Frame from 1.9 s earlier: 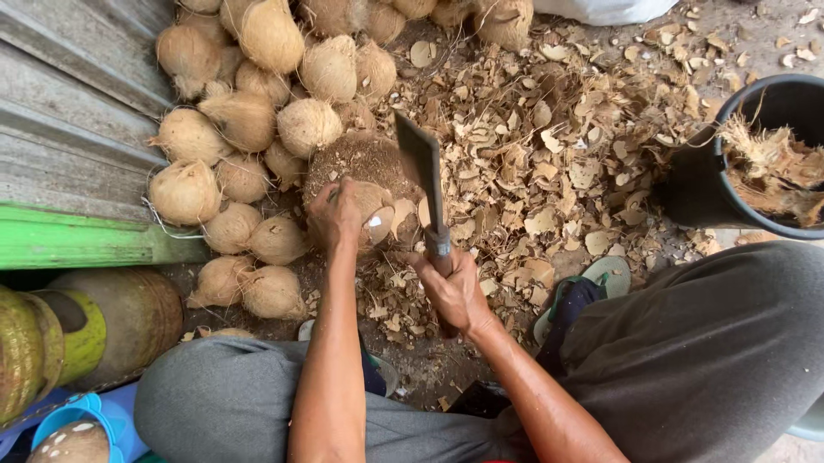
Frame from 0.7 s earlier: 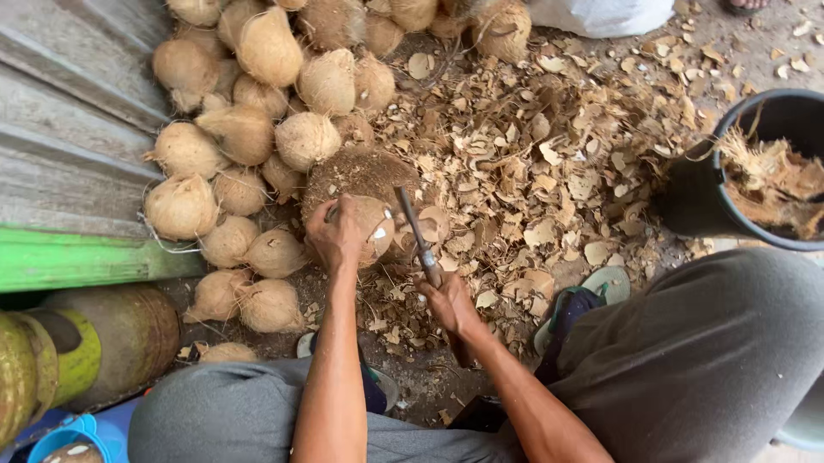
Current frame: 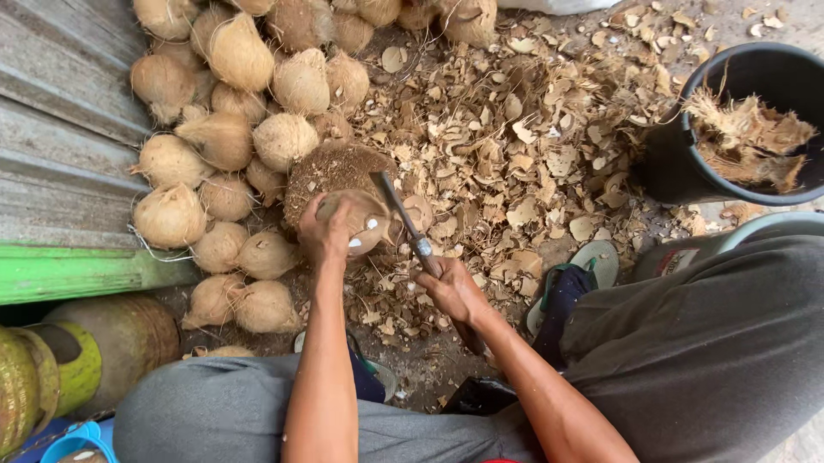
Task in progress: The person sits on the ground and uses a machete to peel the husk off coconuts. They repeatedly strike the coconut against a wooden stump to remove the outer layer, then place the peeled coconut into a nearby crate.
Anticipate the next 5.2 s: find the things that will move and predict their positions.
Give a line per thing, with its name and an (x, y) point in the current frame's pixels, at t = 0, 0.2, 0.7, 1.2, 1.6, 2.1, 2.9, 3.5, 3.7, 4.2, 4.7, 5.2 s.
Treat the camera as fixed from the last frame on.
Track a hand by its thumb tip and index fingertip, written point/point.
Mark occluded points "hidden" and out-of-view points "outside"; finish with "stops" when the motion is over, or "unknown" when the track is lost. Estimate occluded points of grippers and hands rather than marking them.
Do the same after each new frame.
machete with wooden handle: (420, 243) (431, 230) (418, 237) (440, 208) (421, 228) (415, 234) (420, 239) (434, 224) (424, 231) (463, 225) (414, 233) (424, 227)
round brown coconut with white nicks: (352, 223) (359, 211) (360, 210) (368, 199) (371, 208) (365, 210) (359, 220) (353, 218) (351, 220) (348, 227) (350, 217) (353, 213)
left hand: (343, 191)/(330, 190) (344, 178)/(346, 188) (348, 171)/(354, 183) (358, 175)/(351, 181) (357, 182)/(349, 186) (353, 192)/(336, 189) (336, 209)/(326, 210) (323, 207)/(327, 209) (322, 204)/(328, 211) (320, 208)/(310, 208) (328, 184)/(340, 197) (330, 180)/(343, 199)
right hand: (415, 273)/(429, 283) (418, 261)/(440, 277) (409, 260)/(427, 278) (418, 247)/(428, 264) (417, 270)/(430, 281) (416, 266)/(424, 281) (417, 281)/(425, 296) (420, 262)/(433, 270) (420, 261)/(433, 272) (450, 250)/(457, 260) (410, 258)/(426, 269) (409, 250)/(421, 267)

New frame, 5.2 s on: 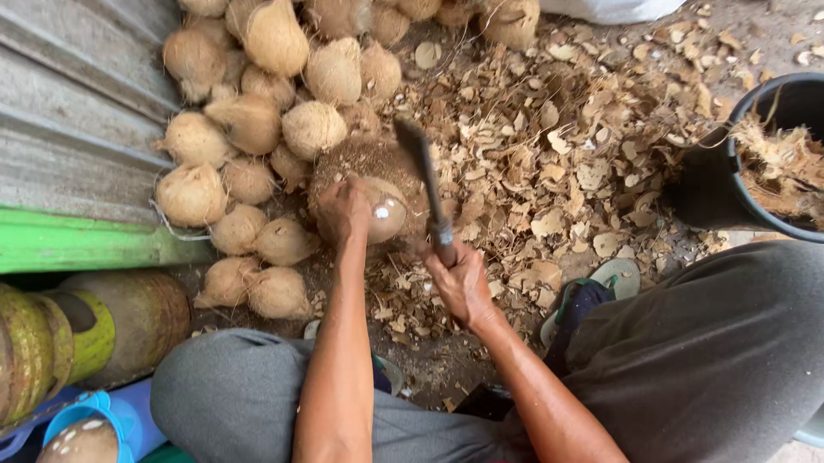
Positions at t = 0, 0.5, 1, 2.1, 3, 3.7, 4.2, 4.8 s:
machete with wooden handle: (440, 229) (418, 236) (429, 232) (423, 246) (428, 241) (433, 241) (415, 253) (420, 247)
round brown coconut with white nicks: (369, 211) (366, 208) (370, 213) (361, 226) stops
left hand: (349, 178)/(360, 197) (350, 178)/(359, 195) (353, 184)/(361, 200) (338, 195)/(345, 198) (333, 188)/(338, 203) (344, 193)/(351, 202) (346, 200)/(345, 202) (338, 201)/(345, 206)
right hand: (424, 250)/(435, 267) (424, 256)/(422, 264) (418, 256)/(423, 270) (411, 271)/(423, 283) (419, 262)/(429, 274) (419, 269)/(437, 287) (423, 269)/(423, 289) (412, 280)/(431, 290)

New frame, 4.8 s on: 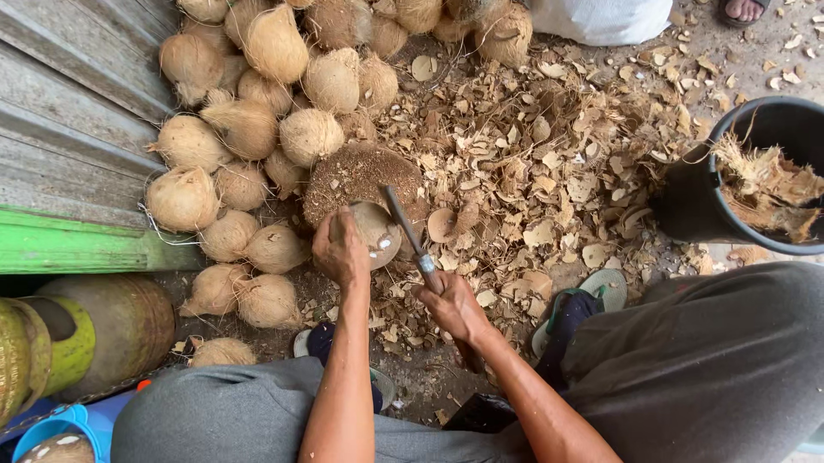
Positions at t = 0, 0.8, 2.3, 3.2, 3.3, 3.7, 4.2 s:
round brown coconut with white nicks: (366, 235) (364, 240) (358, 231) (367, 236) (371, 247) (368, 249) (368, 254)
left hand: (342, 212)/(348, 217) (339, 217)/(335, 218) (337, 212)/(344, 215) (357, 220)/(342, 214) (358, 219)/(344, 214) (356, 220)/(342, 214) (364, 227)/(339, 215)
right hand: (416, 294)/(435, 305) (424, 294)/(437, 305) (418, 295)/(418, 300) (420, 284)/(434, 300) (423, 287)/(430, 299) (420, 281)/(429, 294) (413, 296)/(428, 301)

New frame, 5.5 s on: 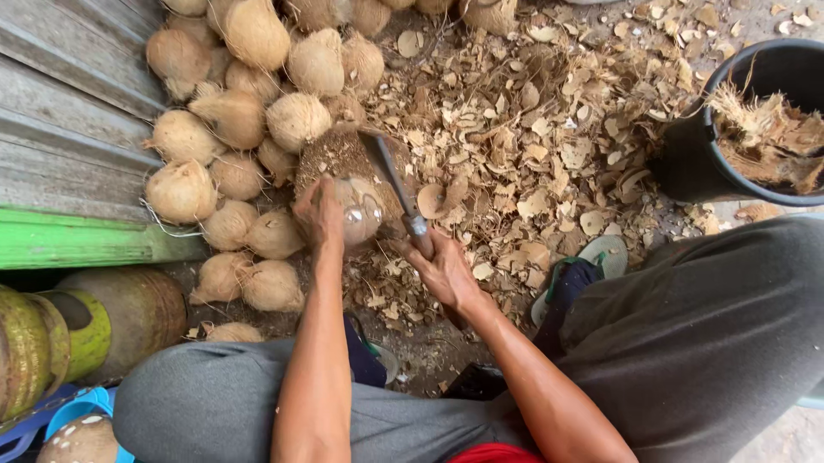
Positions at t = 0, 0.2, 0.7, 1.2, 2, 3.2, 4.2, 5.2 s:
machete with wooden handle: (415, 223) (411, 227) (417, 215) (412, 231) (415, 235) (394, 247) (403, 241) (404, 240)
round brown coconut with white nicks: (349, 212) (350, 211) (351, 207) (352, 212) (350, 220) (342, 225) (342, 224) (343, 234)
left hand: (324, 178)/(331, 188) (324, 171)/(334, 184) (330, 171)/(339, 189) (328, 175)/(338, 190) (327, 190)/(333, 200) (327, 199)/(327, 199) (314, 200)/(313, 199) (323, 211)/(305, 219)
right hand: (401, 245)/(418, 258) (400, 246)/(410, 261) (399, 235)/(399, 245) (404, 243)/(402, 250) (406, 253)/(402, 257) (391, 265)/(402, 276) (399, 270)/(412, 279) (399, 273)/(407, 278)

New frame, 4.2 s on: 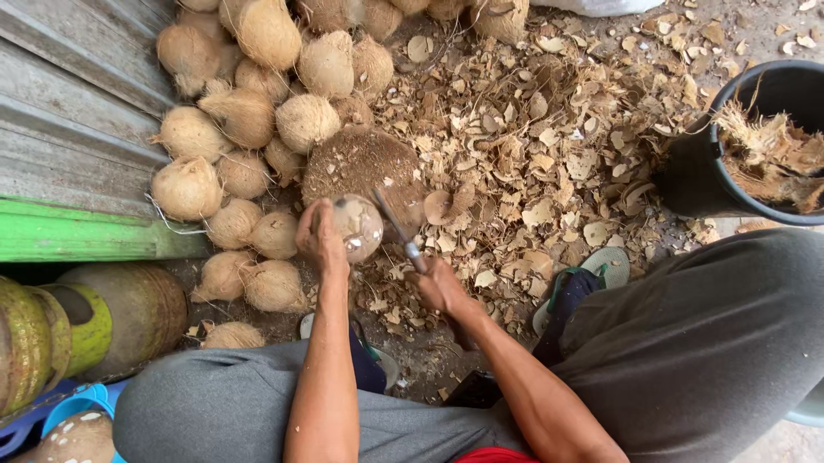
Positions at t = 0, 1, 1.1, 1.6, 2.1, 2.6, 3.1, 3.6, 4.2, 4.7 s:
round brown coconut with white nicks: (350, 229) (351, 238) (350, 240) (345, 232) (346, 223) (345, 218) (346, 213) (344, 215) (349, 216) (347, 225)
left hand: (324, 204)/(322, 202) (332, 215)/(312, 221) (341, 219)/(320, 216) (323, 200)/(332, 211) (325, 189)/(333, 198) (323, 185)/(325, 194) (323, 183)/(329, 191) (320, 185)/(328, 194) (329, 181)/(333, 192) (320, 186)/(330, 195)
right hand: (405, 277)/(418, 286) (406, 281)/(413, 286) (409, 274)/(418, 280) (408, 266)/(419, 274) (400, 253)/(408, 266) (405, 263)/(405, 266) (401, 254)/(407, 269) (396, 261)/(398, 268) (400, 258)/(402, 266) (403, 262)/(408, 268)

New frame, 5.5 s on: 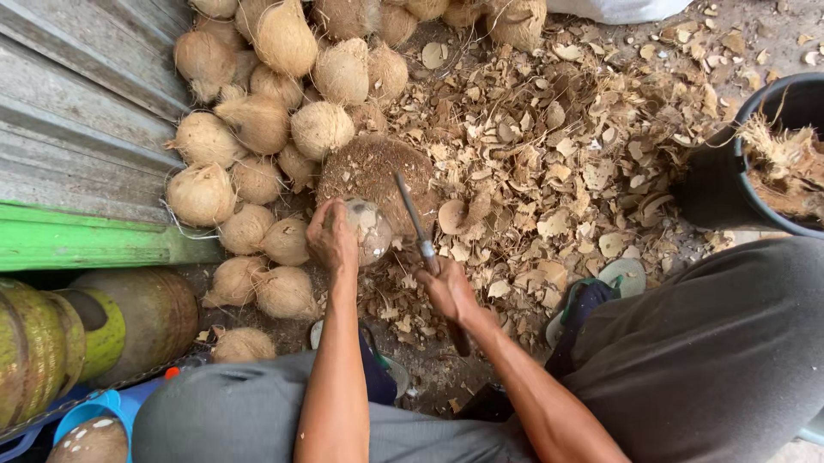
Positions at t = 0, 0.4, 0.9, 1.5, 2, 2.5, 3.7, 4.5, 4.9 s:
machete with wooden handle: (426, 247) (412, 249) (424, 235) (418, 234) (408, 248) (409, 253) (423, 246) (415, 261) (422, 265)
left hand: (336, 202)/(341, 202) (339, 197)/(346, 202) (336, 201)/(334, 198) (323, 208)/(326, 204) (345, 204)/(311, 200) (374, 214)/(321, 203) (361, 204)/(332, 203) (355, 226)/(336, 220) (333, 222)/(326, 224)
right hand: (415, 268)/(416, 276) (401, 272)/(419, 285) (417, 272)/(422, 276) (411, 270)/(417, 277) (405, 277)/(413, 285) (400, 274)/(418, 280) (417, 263)/(432, 273) (408, 288)/(419, 298) (419, 283)/(427, 290)

